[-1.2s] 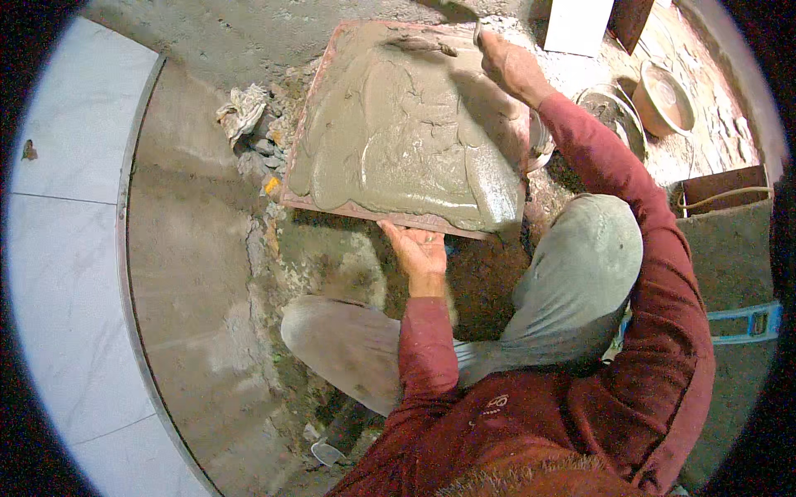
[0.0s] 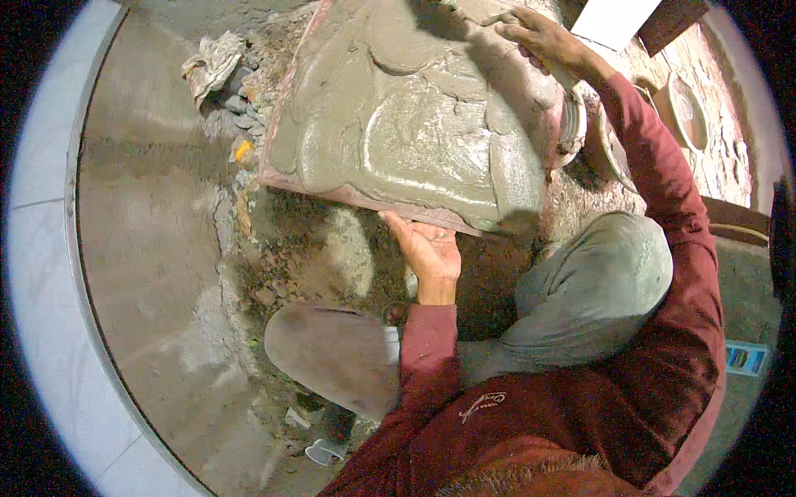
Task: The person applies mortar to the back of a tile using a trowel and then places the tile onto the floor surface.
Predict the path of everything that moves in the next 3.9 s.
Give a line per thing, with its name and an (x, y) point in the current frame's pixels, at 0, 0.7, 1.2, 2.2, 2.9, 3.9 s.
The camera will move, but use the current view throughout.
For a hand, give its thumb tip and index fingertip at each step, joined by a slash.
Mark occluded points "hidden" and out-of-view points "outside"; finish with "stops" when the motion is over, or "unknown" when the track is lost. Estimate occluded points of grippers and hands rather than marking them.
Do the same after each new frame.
square mortar-coated tile: (410, 109) (412, 112) (405, 117) (416, 124) (417, 121) (437, 125)
wooden-handled trowel: (468, 12) (408, 22) outside (328, 130) (343, 150) (544, 135)
right hand: (505, 25)/(497, 30) (443, 28)/(430, 8) outside (394, 110)/(378, 93) (398, 129)/(387, 97) (619, 144)/(592, 124)

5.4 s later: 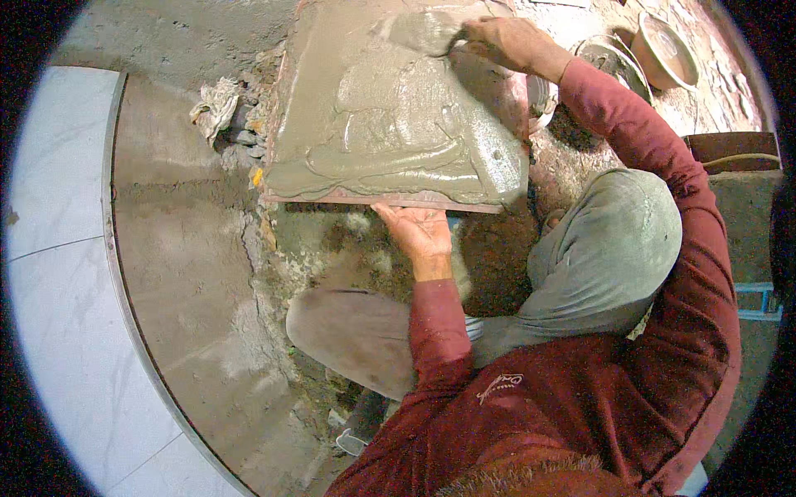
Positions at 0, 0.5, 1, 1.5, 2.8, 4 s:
square mortar-coated tile: (398, 102) (397, 103) (388, 110) (396, 105) (395, 101) (378, 113)
wooden-handled trowel: (433, 34) (596, 42) (597, 97) (608, 105) (492, 103) (597, 93)
left hand: (368, 206)/(389, 176) (356, 211)/(375, 178) (352, 214)/(369, 185) (358, 210)/(378, 181) (356, 212)/(377, 180) (339, 211)/(353, 189)
right hand: (470, 51)/(461, 34) (637, 71)/(632, 52) (633, 107)/(631, 105) (637, 125)/(631, 135) (540, 107)/(529, 90) (505, 94)/(499, 84)

